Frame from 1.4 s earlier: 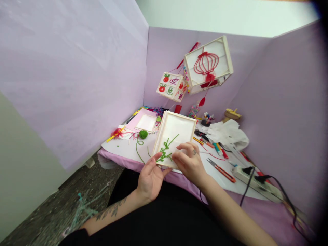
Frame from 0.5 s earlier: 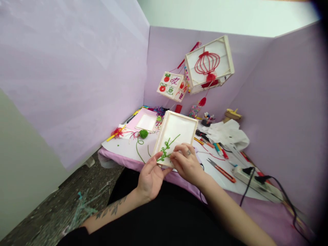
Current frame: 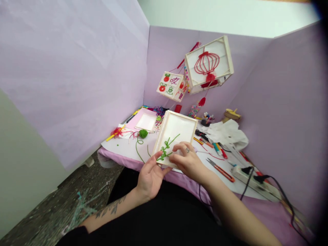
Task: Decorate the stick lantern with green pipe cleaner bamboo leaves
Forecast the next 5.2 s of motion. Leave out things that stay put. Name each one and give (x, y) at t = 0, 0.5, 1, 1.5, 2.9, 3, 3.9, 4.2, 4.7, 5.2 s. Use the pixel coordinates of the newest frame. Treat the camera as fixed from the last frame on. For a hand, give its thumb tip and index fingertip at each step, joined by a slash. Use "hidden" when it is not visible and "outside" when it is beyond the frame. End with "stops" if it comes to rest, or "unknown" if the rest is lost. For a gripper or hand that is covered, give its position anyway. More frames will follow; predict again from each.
triangular stick lantern with green leaves: (175, 139) (176, 139) (175, 139) (176, 139) (176, 139) (175, 139) (174, 138) (173, 138) (173, 138) (169, 136)
right hand: (172, 158)/(171, 160) (175, 156)/(172, 159) (171, 158)/(169, 159) (172, 157)/(170, 158) (172, 154)/(169, 157) (172, 154)/(170, 158) (174, 152)/(171, 155) (174, 155)/(172, 154) (175, 169)/(171, 155) (222, 157)/(217, 159)

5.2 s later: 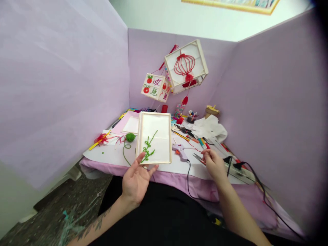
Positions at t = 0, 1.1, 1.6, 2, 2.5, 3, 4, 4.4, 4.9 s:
triangular stick lantern with green leaves: (154, 138) (130, 144) (128, 147) (127, 146) (155, 137) (152, 140) (150, 141) stops
yellow and black utility knife: (182, 137) (175, 134) (177, 125) (129, 139) (173, 148) (170, 160) (161, 162) stops
left hand: (137, 159)/(143, 153) (128, 160)/(132, 160) (132, 175)/(138, 176) (126, 167)/(139, 164) (133, 150)/(143, 142) (131, 154)/(141, 143) (130, 157)/(139, 144) (130, 157)/(139, 144) (128, 157)/(136, 144)
right hand: (205, 152)/(202, 154) (178, 135)/(179, 133) (178, 129)/(179, 129) (132, 144)/(136, 136) (167, 147)/(172, 140) (176, 168)/(169, 155) (174, 172)/(161, 160) stops

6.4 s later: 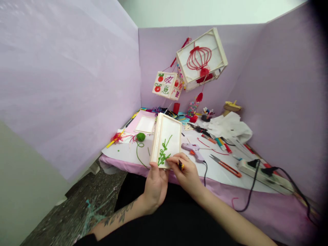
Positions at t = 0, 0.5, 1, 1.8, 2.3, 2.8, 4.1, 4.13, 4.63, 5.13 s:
yellow and black utility knife: (181, 165) (189, 158) (196, 175) (174, 183) (181, 189) (218, 157) (178, 190) (178, 190) (184, 180) (204, 167)
left hand: (153, 158)/(162, 148) (151, 159)/(161, 147) (148, 158)/(157, 146) (145, 158)/(160, 147) (144, 158)/(158, 148) (139, 157)/(150, 144) (146, 167)/(170, 156) (146, 167)/(170, 157) (152, 172)/(167, 156) (144, 166)/(160, 148)
right hand: (171, 162)/(167, 162) (174, 159)/(171, 160) (186, 166)/(180, 161) (175, 178)/(167, 170) (174, 178)/(166, 174) (203, 150)/(197, 148) (173, 175)/(166, 169) (174, 175)/(166, 169) (178, 170)/(171, 168) (187, 159)/(181, 159)

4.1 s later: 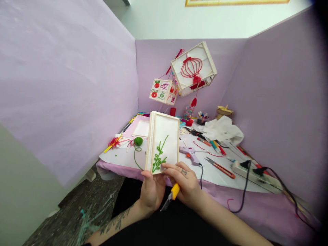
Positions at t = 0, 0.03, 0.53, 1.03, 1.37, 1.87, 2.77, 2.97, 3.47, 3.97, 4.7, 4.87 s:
triangular stick lantern with green leaves: (163, 143) (163, 143) (166, 144) (164, 144) (164, 145) (162, 144) (163, 144) (178, 124) (167, 132) stops
yellow and black utility knife: (174, 192) (174, 192) (180, 182) (198, 168) (176, 191) (179, 161) (182, 120) (201, 102) (179, 122) (184, 173) (181, 178) (182, 178)
left hand: (143, 170)/(166, 159) (143, 170)/(166, 160) (149, 174)/(163, 159) (141, 169)/(157, 152) (142, 168)/(158, 154) (139, 163)/(151, 150) (166, 164)/(161, 155) (166, 167)/(162, 160) (148, 161)/(150, 168) (172, 176)/(172, 167) (173, 185)/(171, 191) (171, 181)/(168, 187)
right hand: (170, 178)/(162, 172) (170, 178)/(163, 172) (174, 172)/(167, 171) (182, 162)/(177, 162) (171, 179)/(162, 173) unknown

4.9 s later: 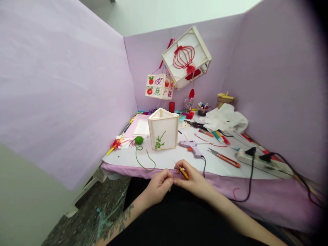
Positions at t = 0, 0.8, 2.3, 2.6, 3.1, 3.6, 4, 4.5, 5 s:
yellow and black utility knife: (183, 173) (189, 168) (184, 185) (176, 188) (179, 186) (183, 184) (183, 184) (182, 186) (190, 171)
left hand: (171, 177)/(169, 183) (121, 188)/(121, 192) (151, 168)/(151, 177) (147, 165)/(148, 162) (164, 168)/(162, 175) (163, 168)/(161, 175) (163, 170)/(161, 175) (161, 169)/(161, 176) (138, 165)/(139, 168)
right hand: (173, 179)/(177, 171) (180, 167)/(184, 172) (175, 178)/(164, 168) (178, 171)/(165, 168) (177, 172)/(163, 171) (182, 168)/(165, 169) (180, 172)/(165, 168) (178, 174)/(172, 170) (192, 153)/(178, 151)

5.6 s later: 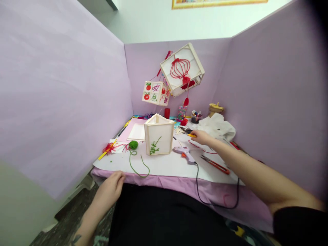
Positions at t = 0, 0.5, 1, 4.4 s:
triangular stick lantern with green leaves: (159, 135) (159, 135) (159, 135) (166, 122)
left hand: (124, 177)/(125, 181) (133, 177)/(135, 180) (167, 178)/(171, 174) unknown
right hand: (189, 137)/(192, 136) (191, 158)/(195, 163) (171, 178)/(167, 182) (164, 106)/(167, 110)

